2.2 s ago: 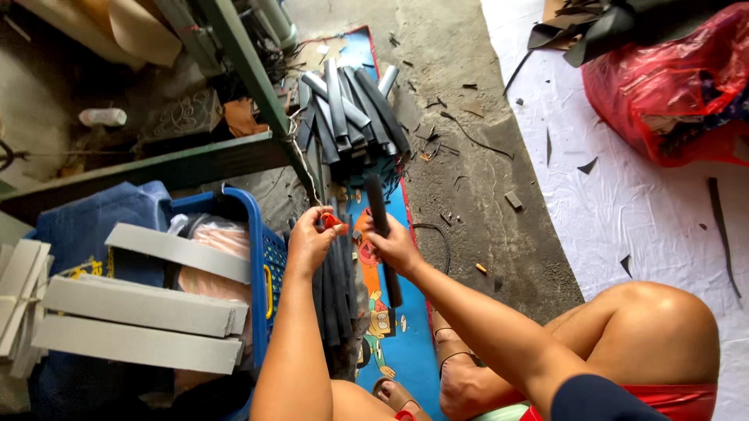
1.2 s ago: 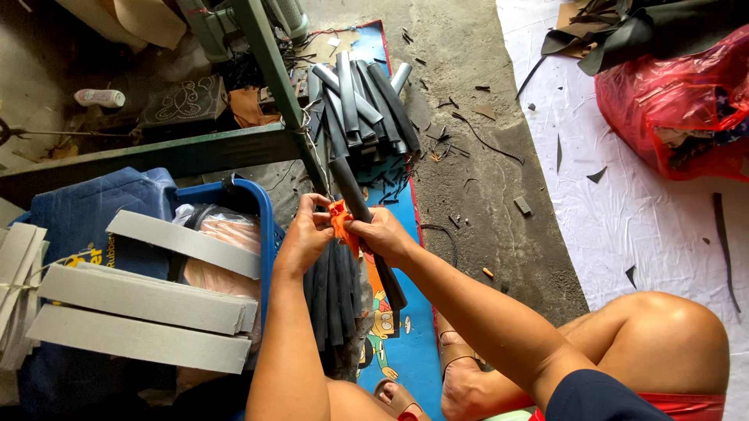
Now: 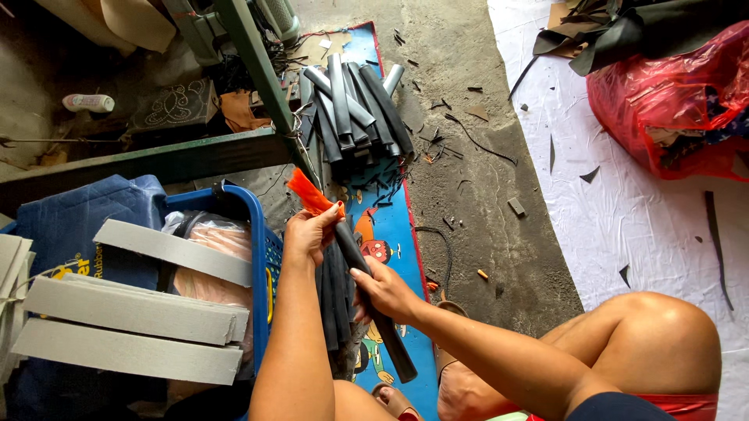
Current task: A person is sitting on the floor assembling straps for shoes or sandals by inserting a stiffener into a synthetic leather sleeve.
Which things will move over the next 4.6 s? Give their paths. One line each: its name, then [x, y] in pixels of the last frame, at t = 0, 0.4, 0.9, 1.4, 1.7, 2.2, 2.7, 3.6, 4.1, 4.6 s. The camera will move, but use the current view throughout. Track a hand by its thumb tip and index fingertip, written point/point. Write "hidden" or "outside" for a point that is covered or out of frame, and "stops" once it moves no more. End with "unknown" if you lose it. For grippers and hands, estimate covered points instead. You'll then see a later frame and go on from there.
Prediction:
black synthetic leather sleeve: [371, 298] [357, 291] [331, 222] [314, 168] [312, 174] [318, 178] [314, 176] [313, 178] [315, 182] [316, 184]
orange fabric puller on a cord: [311, 194] [315, 189] [322, 199] [328, 210] [333, 222] [329, 216] [352, 240] [337, 244] [341, 262] [340, 260]
gray stiffener strip: [174, 250] [174, 250] [174, 250] [174, 250] [174, 250] [174, 250] [162, 255] [391, 231] [367, 277] [363, 281]
left hand: [343, 202]/[328, 204] [341, 192]/[334, 201] [343, 207]/[348, 224] [320, 145]/[323, 164] [328, 200]/[313, 204] [347, 222]/[346, 230] [344, 218]/[343, 227] [334, 221]/[334, 217] [335, 225]/[338, 229] [339, 227]/[335, 223]
right hand: [352, 268]/[353, 278] [336, 238]/[338, 245] [299, 169]/[310, 177] [313, 173]/[317, 194] [311, 179]/[314, 188] [317, 188]/[321, 190] [184, 272]/[188, 248] [388, 217]/[384, 206] [356, 239]/[339, 241] [336, 251]/[344, 250]

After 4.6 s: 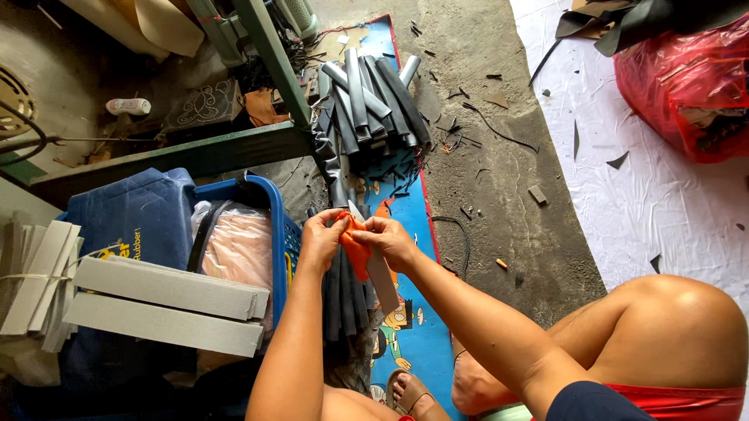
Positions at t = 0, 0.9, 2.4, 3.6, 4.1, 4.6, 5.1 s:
orange fabric puller on a cord: [355, 246] [354, 245] [363, 239] [362, 241] [365, 250] [353, 262] [354, 266]
gray stiffener strip: [377, 264] [354, 282] [383, 263] [369, 285] [387, 296] [387, 330] [372, 326]
left hand: [354, 214]/[350, 210] [350, 214]/[355, 217] [349, 211]/[345, 213] [345, 215]/[342, 217] [337, 227]/[328, 218] [346, 229]/[347, 236] [348, 231]/[348, 238]
right hand: [351, 236]/[358, 235] [354, 226]/[370, 227] [368, 244]/[377, 245] [359, 242]/[363, 231] [358, 250]/[356, 248] [357, 301]/[369, 294] [314, 186]/[311, 196]

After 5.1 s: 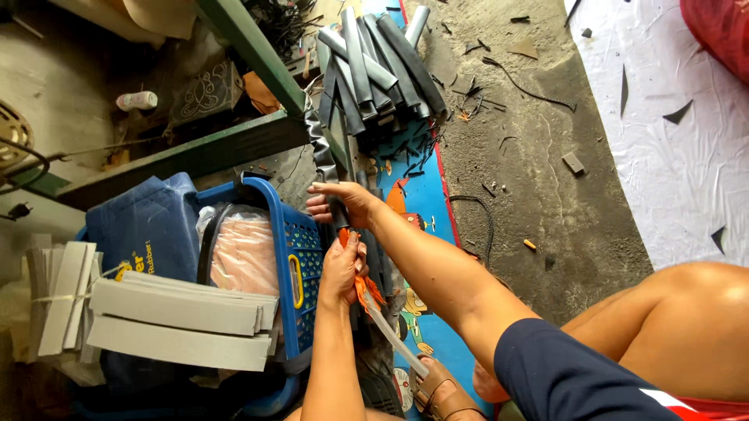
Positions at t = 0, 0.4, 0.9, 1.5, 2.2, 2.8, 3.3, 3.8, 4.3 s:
black synthetic leather sleeve: [325, 173] [329, 198] [337, 236] [350, 265] [373, 282] [380, 303] [381, 319] [371, 313] [372, 306]
orange fabric puller on a cord: [359, 275] [360, 309] hidden hidden hidden [351, 236] stops
gray stiffener strip: [386, 329] [367, 341] [367, 352] [371, 357] [397, 357] [406, 383] hidden hidden hidden
left hand: [354, 229]/[355, 237] [364, 268]/[366, 283] [378, 307]/[374, 320] [336, 310]/[374, 328] [394, 345]/[408, 350] [411, 376]/[425, 380] [413, 392]/[409, 384] [398, 384]/[416, 380] [400, 361]/[400, 360]
right hand: [314, 183]/[313, 192] [315, 241]/[338, 232] [334, 277]/[339, 266] [370, 316]/[370, 306] [405, 338]/[414, 340] [420, 374]/[431, 379] [425, 393]/[436, 401] [410, 364]/[407, 366] [411, 371]/[415, 370]

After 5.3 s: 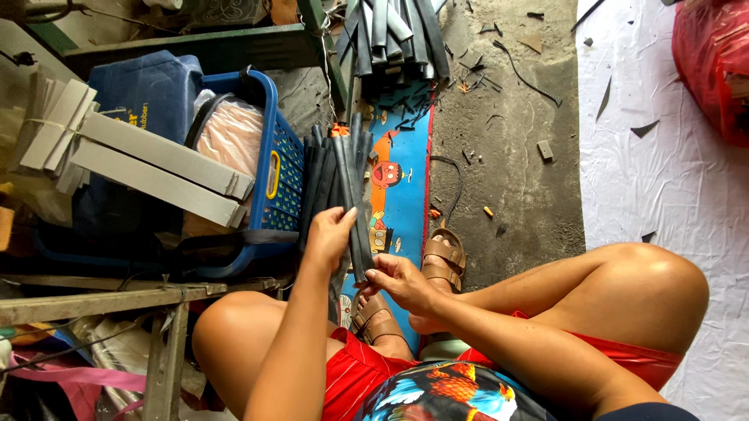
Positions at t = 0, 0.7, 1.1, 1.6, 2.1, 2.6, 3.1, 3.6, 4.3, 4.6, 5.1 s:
black synthetic leather sleeve: [351, 210] [360, 206] [364, 214] [368, 216] [370, 214] [371, 207] [374, 206] [374, 207] [368, 200] stops
left hand: [354, 213]/[357, 219] [359, 187]/[357, 193] [360, 183]/[359, 188] [362, 190]/[353, 188] [360, 160]/[356, 168] [360, 152]/[356, 157] [363, 132]/[358, 139] [363, 130]/[357, 138] [394, 237]/[394, 237] stops
right hand: [363, 271]/[356, 272] [361, 230]/[361, 244] [366, 198]/[364, 209] [356, 176]/[358, 180] [363, 219]/[369, 226] [362, 205]/[362, 214] [385, 261]/[382, 259] [394, 273]/[387, 269] [411, 258]/[402, 280] [400, 267]/[395, 266] [407, 265]/[402, 263]

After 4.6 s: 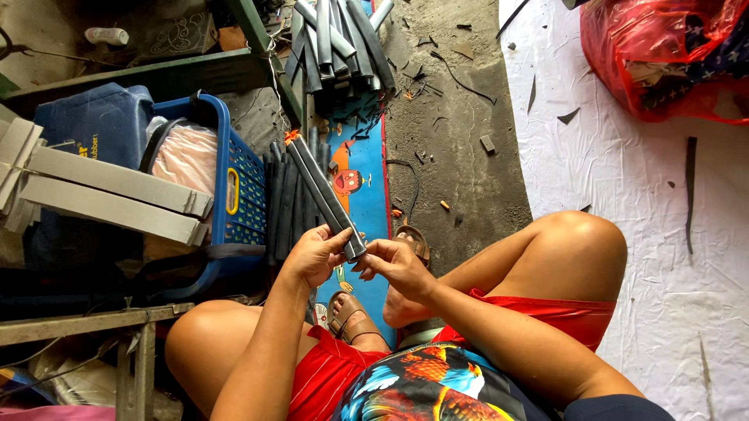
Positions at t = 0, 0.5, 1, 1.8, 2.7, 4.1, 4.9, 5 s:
black synthetic leather sleeve: [326, 199] [328, 199] [329, 195] [347, 202] [544, 269] [492, 259] [500, 248] [500, 249]
left hand: [353, 229]/[354, 230] [356, 230]/[355, 229] [359, 232]/[356, 232] [326, 135]/[326, 145] [517, 289]/[526, 239] [445, 246]/[429, 249] [447, 233]/[440, 238] [447, 234]/[438, 237]
right hand: [361, 257]/[356, 257] [368, 255]/[364, 255] [356, 241]/[356, 256] [365, 250]/[366, 266] [554, 278]/[551, 258] [569, 253]/[581, 244] [573, 255]/[572, 255] [573, 260]/[575, 257]

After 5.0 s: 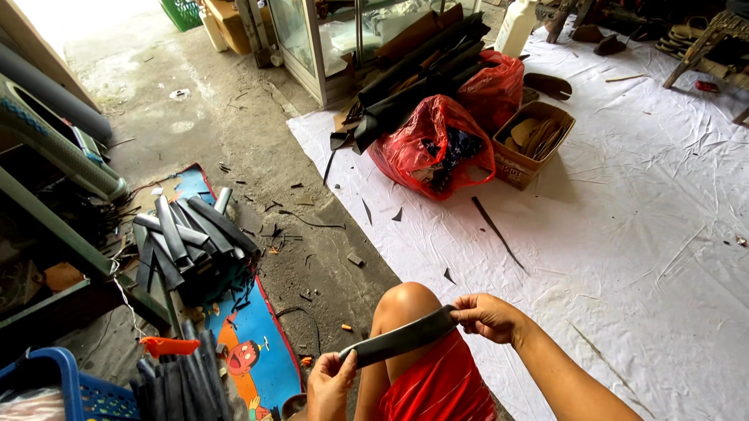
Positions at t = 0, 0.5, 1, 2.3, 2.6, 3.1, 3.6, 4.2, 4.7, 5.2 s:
black synthetic leather sleeve: [399, 339] [406, 340] [403, 326] [409, 328] [406, 319] [395, 336] [405, 326] [390, 326] [377, 331] [369, 327]
left hand: [352, 353]/[346, 361] [347, 351]/[346, 360] [329, 355]/[323, 365] [370, 348]/[370, 361] [320, 338]/[322, 353] [336, 357]/[336, 371] [314, 326]/[317, 338] [323, 347]/[312, 347] [306, 346]/[299, 352] [299, 349]/[291, 354]
right hand: [450, 316]/[451, 314] [456, 307]/[454, 306] [479, 279]/[482, 283] [449, 309]/[447, 315] [489, 288]/[491, 289] [456, 306]/[459, 307] [482, 301]/[487, 304] [456, 312]/[472, 299] [452, 308]/[464, 312] [443, 305]/[451, 307]

